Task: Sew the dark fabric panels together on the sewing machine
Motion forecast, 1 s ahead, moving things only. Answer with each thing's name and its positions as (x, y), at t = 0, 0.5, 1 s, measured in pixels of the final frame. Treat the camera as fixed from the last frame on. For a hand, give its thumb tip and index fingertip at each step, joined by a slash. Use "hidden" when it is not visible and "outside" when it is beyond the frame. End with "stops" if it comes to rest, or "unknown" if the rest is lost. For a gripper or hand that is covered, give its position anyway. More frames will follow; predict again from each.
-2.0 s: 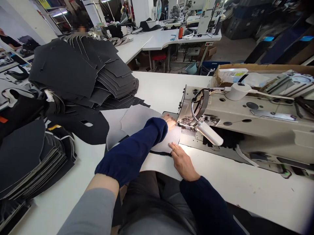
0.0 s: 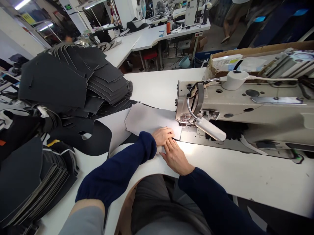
small grey-backed fabric panel: (151, 121) (151, 118) (151, 115)
left hand: (169, 138)/(173, 139) (173, 132)/(173, 133) (174, 126)/(175, 125)
right hand: (161, 152)/(164, 142) (163, 143)/(165, 135) (166, 137)/(165, 131)

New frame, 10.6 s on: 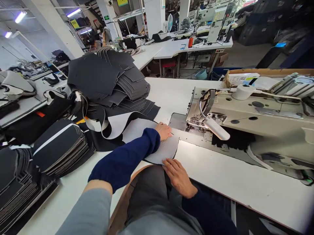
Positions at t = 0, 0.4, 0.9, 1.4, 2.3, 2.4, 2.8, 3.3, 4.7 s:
small grey-backed fabric panel: (150, 138) (151, 138) (161, 127) (162, 126) (164, 126) (163, 126) (165, 125) (165, 121) (164, 114)
large dark fabric panel with cutout: (109, 134) (108, 135) (114, 129) (116, 128) (124, 125) (123, 125) (124, 126) (124, 126) (125, 131)
left hand: (172, 135)/(168, 133) (172, 135)/(169, 134) (182, 126)/(180, 126) (183, 125)/(182, 124) (171, 144)/(182, 143) (172, 143)/(182, 143) (179, 141)/(185, 139) (180, 138)/(181, 140) (182, 129)/(184, 127)
right hand: (168, 171)/(162, 167) (170, 171)/(163, 166) (183, 156)/(174, 151) (183, 153)/(176, 150) (174, 158)/(173, 152) (171, 159)/(170, 150) (169, 153)/(170, 145) (168, 146)/(171, 140) (193, 165)/(191, 154)

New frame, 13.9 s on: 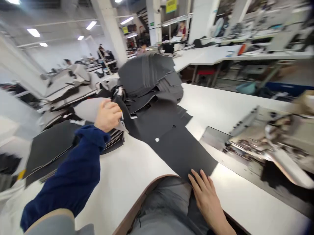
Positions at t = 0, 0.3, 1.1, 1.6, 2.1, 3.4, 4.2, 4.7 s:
large dark fabric panel with cutout: (162, 131) (156, 126) (159, 125) (160, 121) (161, 119) (168, 119) stops
small grey-backed fabric panel: (93, 109) (189, 151) (192, 158) (188, 151) (191, 141) (200, 140) (200, 136) (201, 134)
left hand: (120, 116)/(123, 120) (208, 182)/(208, 186) (221, 165)/(219, 164) (214, 154)/(211, 154) (216, 147)/(214, 148) (201, 162)/(215, 164) (214, 159)/(221, 160) (218, 157)/(218, 160)
right hand: (199, 188)/(189, 176) (208, 202)/(200, 185) (212, 207)/(204, 200) (203, 189)/(201, 189) (210, 179)/(206, 174) (205, 180)/(207, 171) (200, 167)/(199, 161) (207, 163)/(204, 156)

